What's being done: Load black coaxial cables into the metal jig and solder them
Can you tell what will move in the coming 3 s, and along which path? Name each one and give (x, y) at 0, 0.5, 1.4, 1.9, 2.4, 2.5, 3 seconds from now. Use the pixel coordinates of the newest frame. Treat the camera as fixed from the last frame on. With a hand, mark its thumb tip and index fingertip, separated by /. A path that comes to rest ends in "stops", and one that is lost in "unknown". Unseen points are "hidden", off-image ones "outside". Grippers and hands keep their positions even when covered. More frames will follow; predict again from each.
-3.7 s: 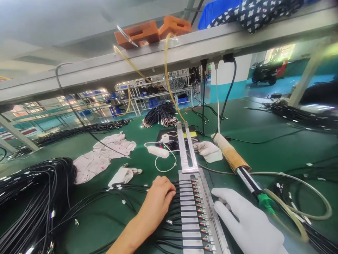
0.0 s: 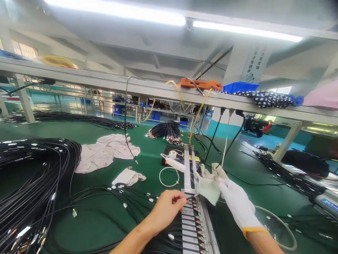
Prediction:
stained white glove used as a rag: (209, 185) (204, 209) (198, 216) (212, 208) (204, 228) (205, 230) (205, 236)
black coaxial cable: (185, 199) (185, 203) (181, 204) (188, 203) (185, 206) (185, 206) (185, 209)
left hand: (188, 200)/(188, 206) (190, 202)/(191, 207) (190, 211)/(197, 212) (194, 206)/(195, 211) (196, 216)/(200, 218) (195, 219)/(198, 221) (200, 220)/(208, 219)
right hand: (217, 178)/(216, 188) (211, 193)/(204, 198) (200, 204)/(195, 198) (214, 196)/(214, 201) (203, 207)/(200, 199) unknown

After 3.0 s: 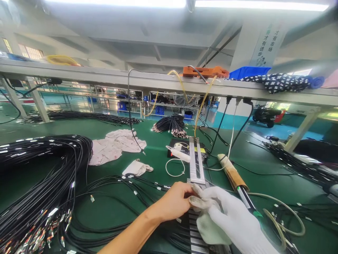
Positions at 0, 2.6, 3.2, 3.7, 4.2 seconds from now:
stained white glove used as a rag: (210, 219) hidden hidden hidden (240, 198)
black coaxial cable: (190, 195) (203, 172) hidden hidden hidden
left hand: (204, 205)/(213, 204) (143, 153)/(137, 159) (148, 207)/(146, 210) (151, 220)/(149, 228) (192, 216)/(193, 222)

